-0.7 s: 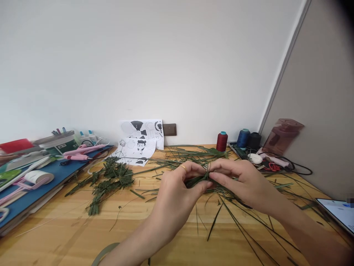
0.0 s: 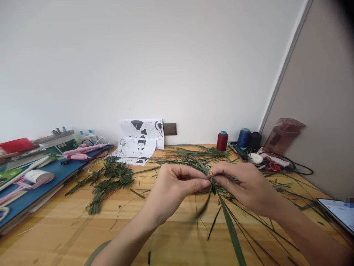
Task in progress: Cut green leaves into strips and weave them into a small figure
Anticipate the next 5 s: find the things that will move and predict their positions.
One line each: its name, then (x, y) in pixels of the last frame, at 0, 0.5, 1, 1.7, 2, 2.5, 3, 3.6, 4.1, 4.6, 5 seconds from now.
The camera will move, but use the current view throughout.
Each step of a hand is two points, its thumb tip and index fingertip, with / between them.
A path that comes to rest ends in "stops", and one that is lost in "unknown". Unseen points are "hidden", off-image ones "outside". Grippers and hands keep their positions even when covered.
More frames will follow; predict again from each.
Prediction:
woven green leaf figure: (212, 183) (212, 182) (212, 182) (212, 182) (210, 182) (210, 180) (207, 176) (207, 174) (212, 177) (209, 176) (214, 175)
left hand: (211, 182)/(212, 182) (209, 181)/(213, 179) (210, 181)/(212, 180) (209, 182)/(210, 182) (203, 183)/(208, 183) (203, 180)/(209, 178) (205, 182)/(208, 172) (206, 179)/(204, 174) (210, 178)/(203, 176) (213, 188)/(210, 168) (213, 189)/(216, 169)
right hand: (214, 176)/(210, 181) (217, 178)/(212, 184) (216, 178)/(212, 184) (217, 180)/(216, 185) (218, 182)/(215, 186) (215, 176)/(211, 179) (216, 179)/(211, 176) (222, 173)/(206, 172) (222, 173)/(217, 185) (217, 173)/(207, 174) (213, 172)/(214, 182)

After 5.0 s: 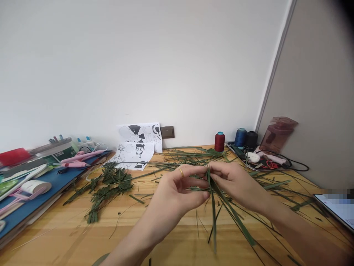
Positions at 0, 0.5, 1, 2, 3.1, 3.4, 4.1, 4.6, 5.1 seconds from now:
woven green leaf figure: (209, 177) (204, 177) (199, 176) (195, 177) (194, 174) (202, 179) (204, 177) (196, 175) (177, 162)
left hand: (208, 191)/(210, 171) (212, 188)/(208, 168) (198, 176)/(202, 171) (194, 168)/(191, 179) (196, 168)/(197, 166) (209, 183)/(205, 174) (203, 174)/(200, 171) (199, 173)/(195, 178) (180, 158)/(178, 161)
right hand: (209, 173)/(210, 184) (210, 174)/(210, 187) (206, 177)/(195, 174) (200, 179)/(198, 177) (220, 162)/(209, 164) (209, 173)/(205, 176) (208, 175)/(208, 182) (210, 176)/(207, 182) (202, 170)/(198, 180)

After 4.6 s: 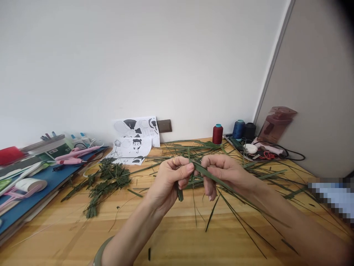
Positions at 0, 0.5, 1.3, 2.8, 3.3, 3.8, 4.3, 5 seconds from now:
woven green leaf figure: (192, 167) (174, 155) (150, 148) (173, 179) stops
green leaf strip: hidden hidden (174, 184) (185, 161) (186, 160) (183, 185) (190, 165) (194, 165)
left hand: (196, 165)/(191, 171) (176, 150)/(174, 154) (150, 142)/(149, 142) (172, 149)/(181, 150) (170, 149)/(175, 148) (188, 161)/(187, 159) (184, 156)/(183, 160) (194, 163)/(192, 160)
right hand: (207, 168)/(204, 175) (199, 162)/(195, 172) (197, 180)/(197, 182) (201, 176)/(195, 172) (206, 174)/(206, 175) (198, 174)/(187, 164) (193, 176)/(194, 180) (197, 165)/(205, 177)

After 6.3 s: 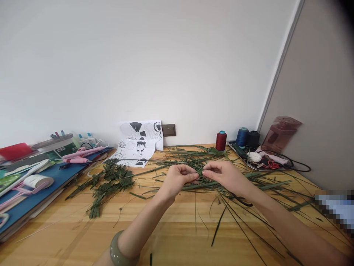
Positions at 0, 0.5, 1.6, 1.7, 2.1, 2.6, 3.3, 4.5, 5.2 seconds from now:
green leaf strip: (200, 175) (192, 181) (173, 165) (177, 167) (192, 178) (196, 183) (195, 184) (188, 184) (193, 183)
black-handled scissors: (233, 195) (233, 195) (228, 177) (226, 174) (212, 185) (212, 185) (211, 184) (226, 178) (231, 180)
left hand: (201, 174)/(198, 175) (200, 174)/(196, 175) (174, 156)/(173, 154) (178, 158)/(177, 156) (191, 164)/(188, 163) (196, 166)/(193, 167) (196, 166)/(194, 166) (198, 168)/(192, 171) (199, 177)/(190, 174)
right hand: (204, 172)/(203, 174) (207, 167)/(205, 174) (242, 188)/(234, 176) (236, 186)/(229, 173) (219, 187)/(211, 190) unknown

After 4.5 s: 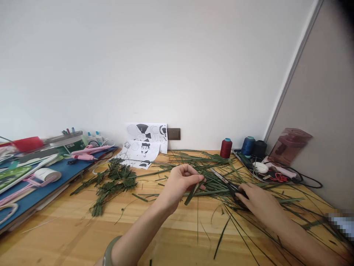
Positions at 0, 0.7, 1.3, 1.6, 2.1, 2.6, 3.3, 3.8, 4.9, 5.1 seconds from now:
woven green leaf figure: (186, 188) (186, 188) (184, 181) (189, 171) (214, 181) (219, 185) (216, 183) (217, 189) (212, 183) (212, 186)
green leaf strip: (193, 191) (198, 190) (214, 159) (213, 156) (202, 171) (208, 177) (225, 189) (205, 188) (204, 183) (204, 186)
black-handled scissors: (231, 188) (238, 190) (248, 194) (248, 194) (248, 194) (248, 194) hidden hidden hidden hidden
left hand: (204, 175)/(197, 177) (204, 185)/(195, 180) (182, 175)/(179, 168) (188, 169)/(188, 169) (209, 180)/(206, 181) (214, 184)/(210, 184) (212, 181)/(202, 187) (218, 187)/(217, 189) (215, 190)/(212, 178) (217, 192)/(215, 200)
right hand: (237, 190)/(238, 190) (205, 175)/(203, 174) (218, 163)/(216, 164) (221, 162)/(221, 165) (214, 174)/(208, 177) (217, 181)/(211, 175) (222, 186)/(212, 175) (214, 184)/(214, 184) (212, 178)/(213, 185) (211, 182)/(211, 190)

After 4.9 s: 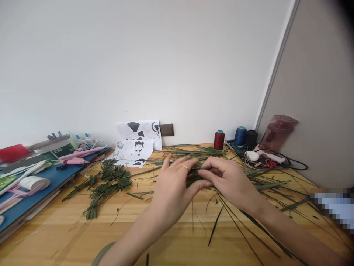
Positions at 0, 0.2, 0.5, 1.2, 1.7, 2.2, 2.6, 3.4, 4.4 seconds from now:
woven green leaf figure: (196, 176) (197, 178) (201, 183) (204, 184) (199, 178) (196, 181) (196, 186) (202, 182) (201, 187)
green leaf strip: (193, 177) (193, 179) (197, 184) (198, 181) (195, 175) (193, 177) (193, 182) stops
left hand: (204, 182)/(201, 170) (206, 184)/(204, 191) (209, 190)/(204, 199) (205, 186)/(204, 185) (201, 177)/(197, 179) (198, 180)/(194, 182) (199, 189)/(197, 188) (208, 189)/(204, 187) (205, 191)/(203, 189)
right hand: (201, 170)/(203, 178) (200, 174)/(200, 183) (201, 174)/(200, 177) (202, 176)/(203, 177) (208, 178)/(206, 174) (208, 186)/(197, 184) (207, 184)/(200, 186) (206, 177)/(206, 182) (211, 184)/(209, 186)

